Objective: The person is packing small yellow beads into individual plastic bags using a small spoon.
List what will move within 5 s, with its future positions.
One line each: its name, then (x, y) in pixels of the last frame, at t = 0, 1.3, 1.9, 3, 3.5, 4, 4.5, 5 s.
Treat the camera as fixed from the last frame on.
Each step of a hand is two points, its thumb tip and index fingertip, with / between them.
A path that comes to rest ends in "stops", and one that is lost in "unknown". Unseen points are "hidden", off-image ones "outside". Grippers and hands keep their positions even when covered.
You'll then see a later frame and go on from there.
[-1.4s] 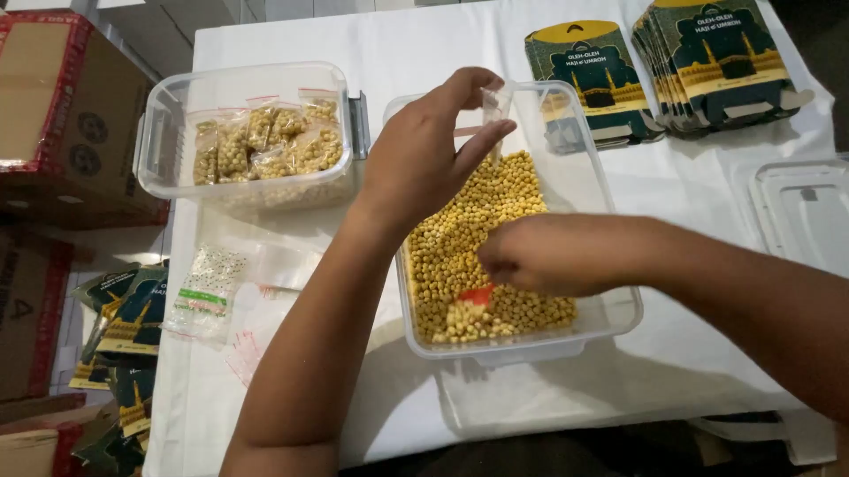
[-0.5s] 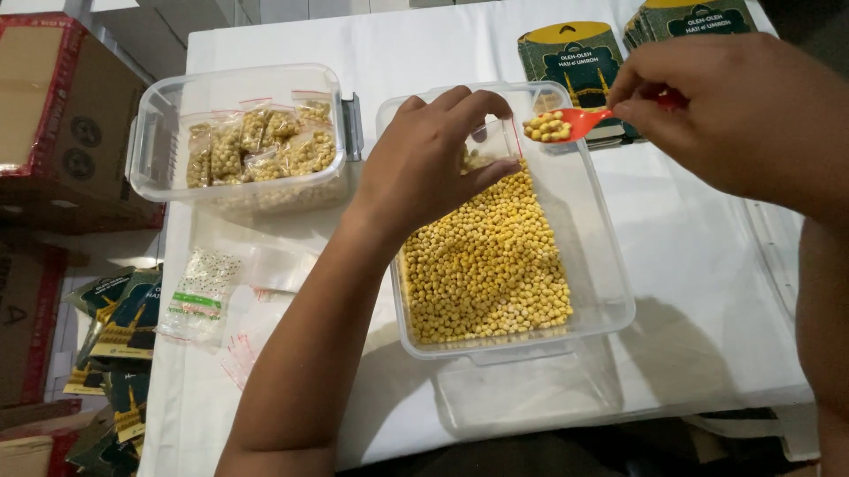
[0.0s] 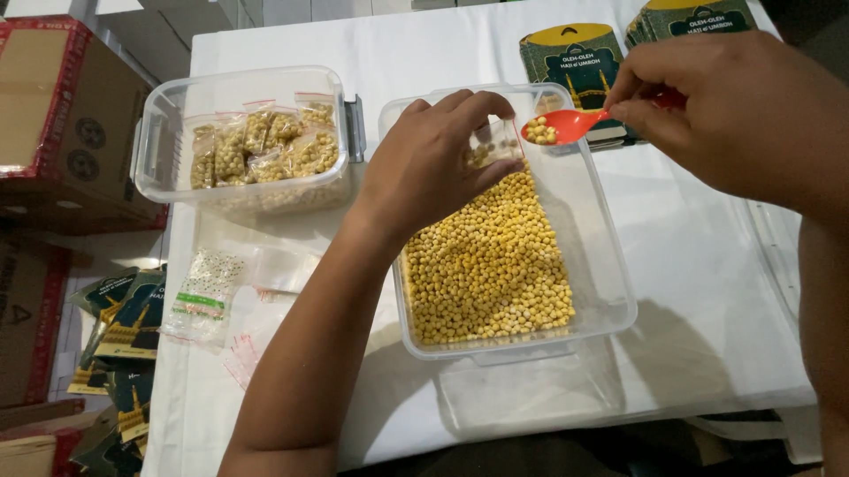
red plastic spoon: (597, 117) (604, 134) (495, 279) (592, 120) (618, 98) (595, 108) (580, 101) (511, 133)
small clear zip bag: (490, 144) (486, 138) (488, 121) (485, 142) (492, 127) (484, 144) (481, 141) (496, 138)
left hand: (521, 171)/(509, 122) (510, 159)/(508, 109) (508, 132)/(498, 93) (514, 161)/(508, 113) (511, 144)/(505, 97) (514, 164)/(509, 117) (490, 147)/(516, 99) (492, 150)/(487, 68)
right hand: (618, 111)/(625, 108) (618, 122)/(631, 142) (505, 275)/(515, 288) (609, 113)/(619, 115) (635, 88)/(643, 91) (612, 92)/(629, 106) (584, 113)/(613, 108) (514, 150)/(519, 148)

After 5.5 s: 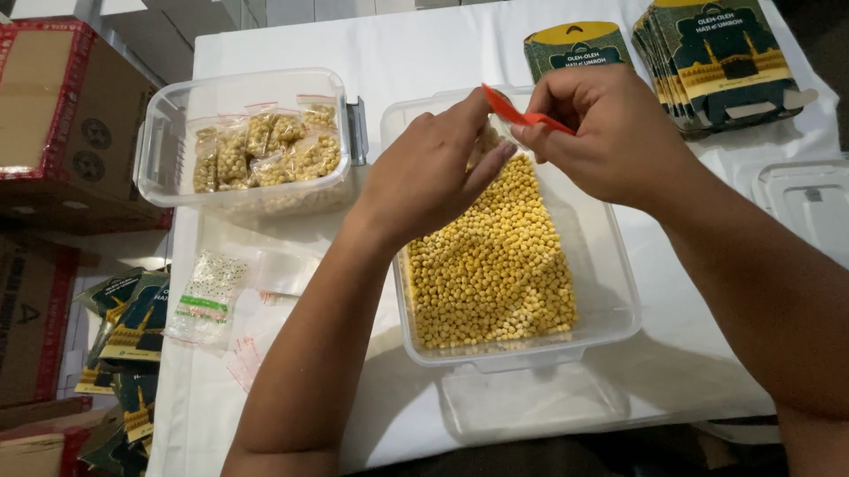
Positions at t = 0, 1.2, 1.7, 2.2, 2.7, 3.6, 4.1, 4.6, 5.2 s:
red plastic spoon: (524, 119) (500, 243) (531, 218) (626, 99) (627, 68) (514, 268) (631, 94) (618, 96) (477, 246)
small clear zip bag: (492, 138) (477, 117) (480, 124) (499, 142) (499, 139) (484, 126) (498, 134) (490, 123) (482, 117)
left hand: (515, 148)/(499, 129) (498, 116)/(499, 99) (506, 126)/(505, 111) (526, 162)/(513, 122) (526, 154)/(508, 123) (512, 133)/(490, 117) (523, 152)/(507, 120) (512, 132)/(496, 107) (527, 142)/(479, 90)
right hand: (512, 130)/(533, 144) (520, 241)/(495, 229) (542, 217)/(540, 223) (645, 85)/(649, 82) (680, 49)/(675, 68) (521, 260)/(519, 270) (653, 80)/(655, 83) (648, 80)/(654, 91) (513, 99)/(516, 100)

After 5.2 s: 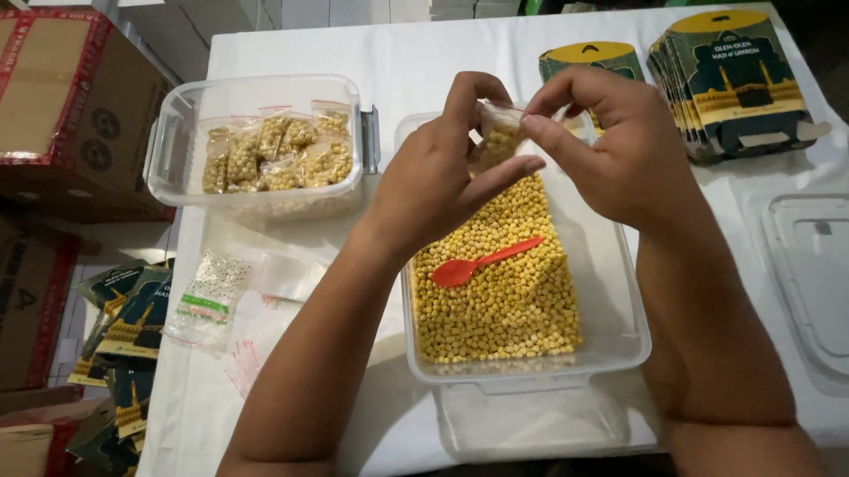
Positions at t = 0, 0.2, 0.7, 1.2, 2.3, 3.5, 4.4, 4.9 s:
small clear zip bag: (499, 136) (503, 138) (504, 130) (509, 148) (211, 80) (216, 132) stops
small clear zip bag: hidden hidden hidden hidden hidden (272, 358) (264, 242) (522, 136)
left hand: (543, 164)/(497, 109) (498, 118)/(492, 114) (489, 112)/(483, 114) (509, 130)/(496, 131) (184, 26)/(152, 27) (265, 380)/(261, 372) (295, 228)/(282, 217) (494, 131)/(481, 66)
right hand: (530, 119)/(533, 120) (530, 109)/(530, 112) (533, 100)/(535, 104) (513, 127)/(519, 124) (481, 151)/(503, 152) (485, 174)/(501, 170) (489, 161)/(505, 161) (502, 171)/(509, 161)

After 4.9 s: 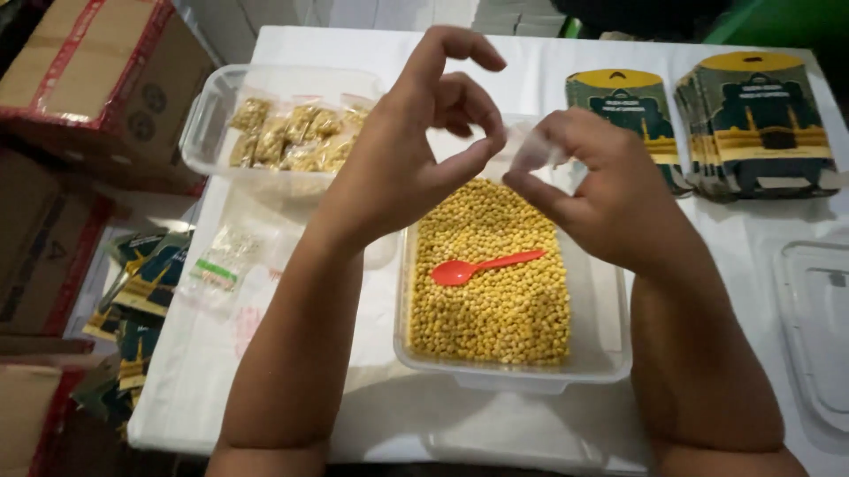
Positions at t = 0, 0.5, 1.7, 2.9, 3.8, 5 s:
red plastic spoon: (484, 265) (484, 265) (484, 265) (484, 265) (483, 277) (636, 165)
small clear zip bag: (528, 146) (509, 140) (521, 156) (517, 144) (511, 151) (509, 181)
left hand: (500, 137)/(492, 75) (492, 127)/(494, 97) (514, 172)/(499, 171) (537, 165)/(533, 111) (527, 169)/(521, 129) (532, 203)/(537, 159)
right hand: (507, 178)/(516, 170) (530, 157)/(525, 156) (534, 160)/(543, 161) (559, 140)/(572, 138) (490, 275)/(494, 286) (658, 159)/(678, 160)

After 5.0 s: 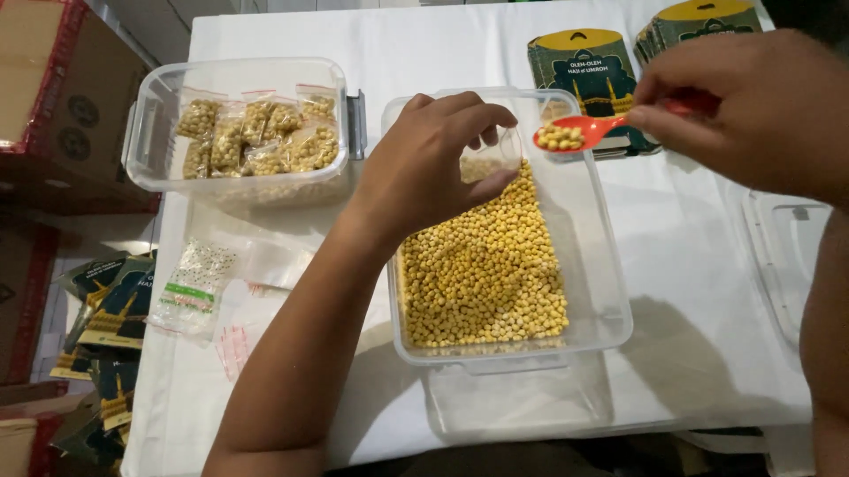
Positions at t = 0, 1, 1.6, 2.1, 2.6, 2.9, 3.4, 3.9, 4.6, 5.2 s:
red plastic spoon: (613, 123) (591, 128) (484, 299) (542, 221) (609, 104) (581, 120) (576, 122) (581, 100) (480, 266) (577, 175)
small clear zip bag: (488, 155) (485, 154) (491, 121) (485, 123) (493, 144) (483, 143) (485, 148) (476, 132) (485, 116) (480, 126)
left hand: (515, 175)/(514, 129) (509, 182)/(519, 118) (502, 127)/(492, 87) (506, 137)/(499, 89) (519, 163)/(511, 113) (517, 168)/(516, 105) (518, 164)/(513, 129) (503, 137)/(499, 113) (496, 122)/(480, 88) (504, 142)/(496, 106)
right hand: (635, 115)/(653, 113) (606, 122)/(626, 124) (507, 290)/(510, 299) (552, 221)/(548, 222) (621, 95)/(629, 89) (598, 108)/(604, 112) (609, 110)/(623, 130) (647, 96)/(655, 128) (495, 259)/(490, 272) (605, 173)/(590, 171)

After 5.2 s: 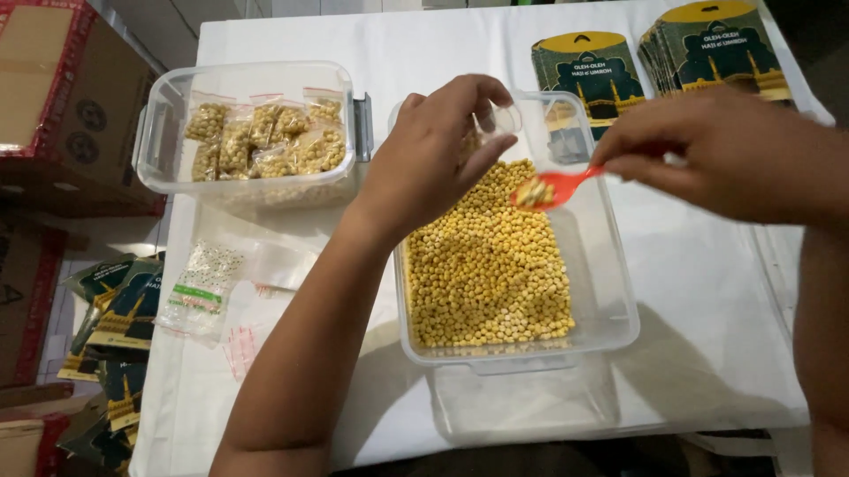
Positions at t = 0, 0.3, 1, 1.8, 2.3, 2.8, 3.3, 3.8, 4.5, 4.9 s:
red plastic spoon: (586, 174) (618, 107) (592, 119) (591, 148) (504, 259) (579, 177) (601, 109) (591, 116) (596, 103) (502, 253)
small clear zip bag: (488, 126) (496, 141) (496, 144) (497, 114) (491, 106) (495, 129) (497, 139) (495, 145) (494, 131) (467, 99)
left hand: (513, 141)/(505, 106) (522, 160)/(513, 117) (528, 159)/(516, 121) (511, 128)/(494, 94) (504, 113)/(492, 90) (521, 141)/(507, 106) (527, 153)/(508, 118) (528, 157)/(511, 126) (518, 144)/(507, 122) (465, 87)/(485, 70)
right hand: (613, 172)/(597, 171) (642, 97)/(648, 95) (615, 112)/(619, 113) (634, 138)/(636, 169) (515, 254)/(515, 267) (594, 179)/(586, 178) (619, 97)/(636, 99) (604, 110)/(626, 109) (662, 108)/(671, 137) (518, 255)/(516, 258)

